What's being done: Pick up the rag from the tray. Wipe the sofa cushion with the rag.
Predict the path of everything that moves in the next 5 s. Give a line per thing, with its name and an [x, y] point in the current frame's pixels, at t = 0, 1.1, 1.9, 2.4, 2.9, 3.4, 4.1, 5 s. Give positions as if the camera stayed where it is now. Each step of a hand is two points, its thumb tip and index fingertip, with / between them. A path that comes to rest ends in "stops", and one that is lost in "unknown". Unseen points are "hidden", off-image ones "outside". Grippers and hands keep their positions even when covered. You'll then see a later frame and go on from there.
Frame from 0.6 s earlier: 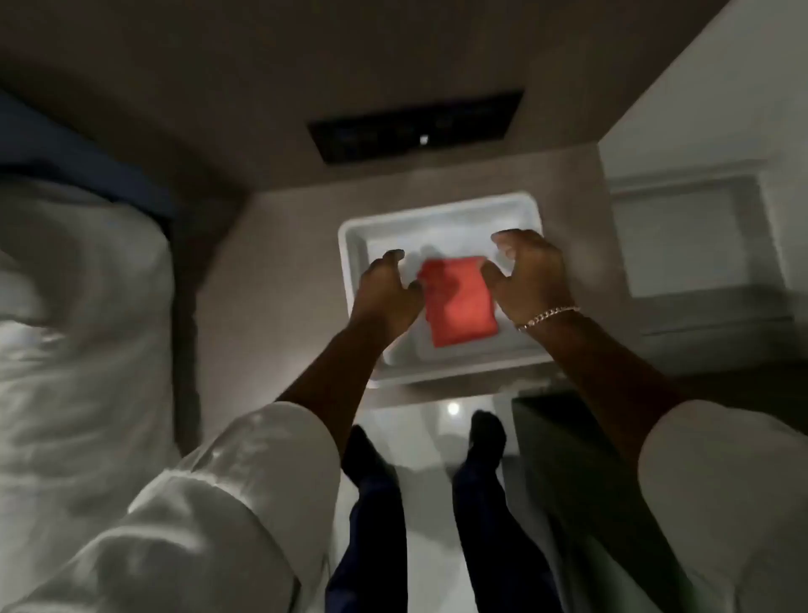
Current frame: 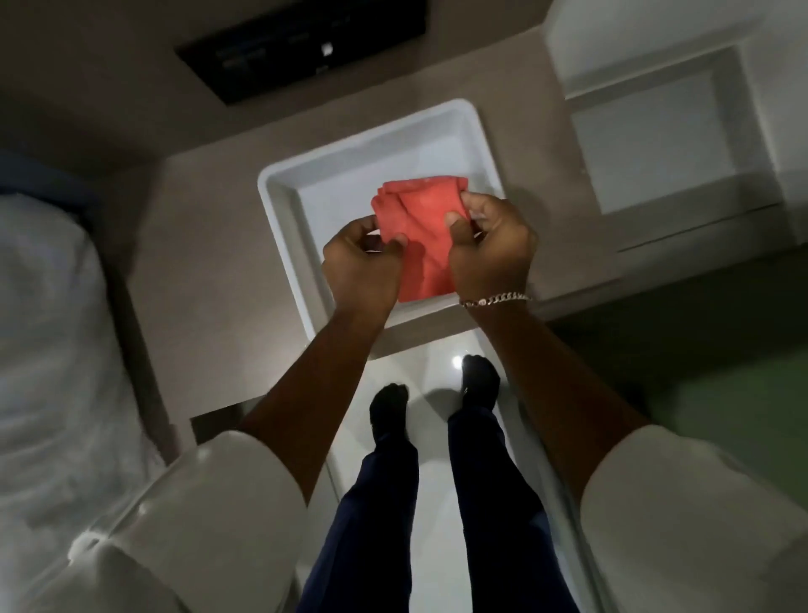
folded red rag: [422, 236] outside outside outside outside outside outside outside
left hand: [400, 239]/[387, 223] outside outside outside outside outside outside outside
right hand: [458, 212]/[464, 203] outside outside outside outside outside outside outside

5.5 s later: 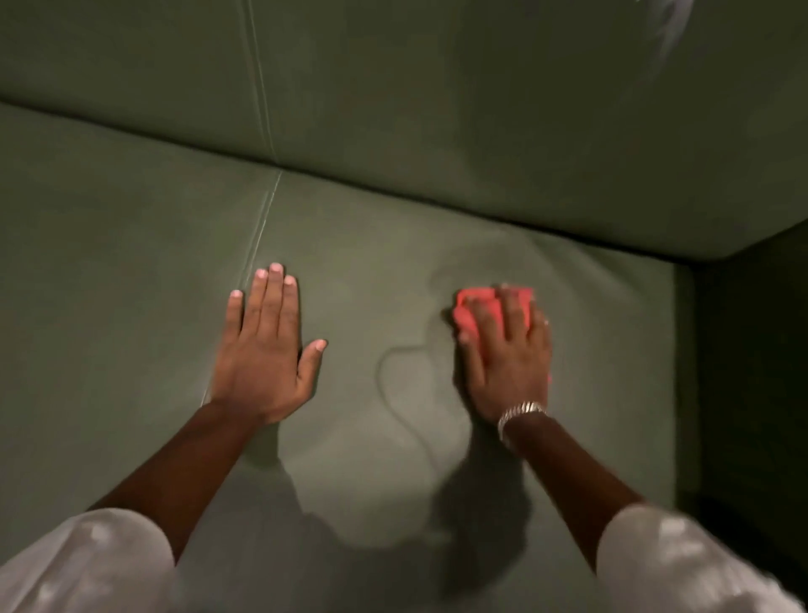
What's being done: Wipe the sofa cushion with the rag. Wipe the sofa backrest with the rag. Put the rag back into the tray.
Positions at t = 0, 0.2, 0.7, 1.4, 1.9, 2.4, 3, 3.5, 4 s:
folded red rag: [497, 326] [478, 258] [580, 219] [563, 103] outside outside outside [114, 70] hidden
left hand: [316, 338]/[283, 279] [319, 326]/[292, 267] [440, 45]/outside outside outside outside outside outside unknown
right hand: [468, 333]/[477, 300] [440, 258]/[453, 226] [556, 247]/[571, 184] [526, 74]/[595, 43] outside outside outside [108, 101]/[79, 89] unknown

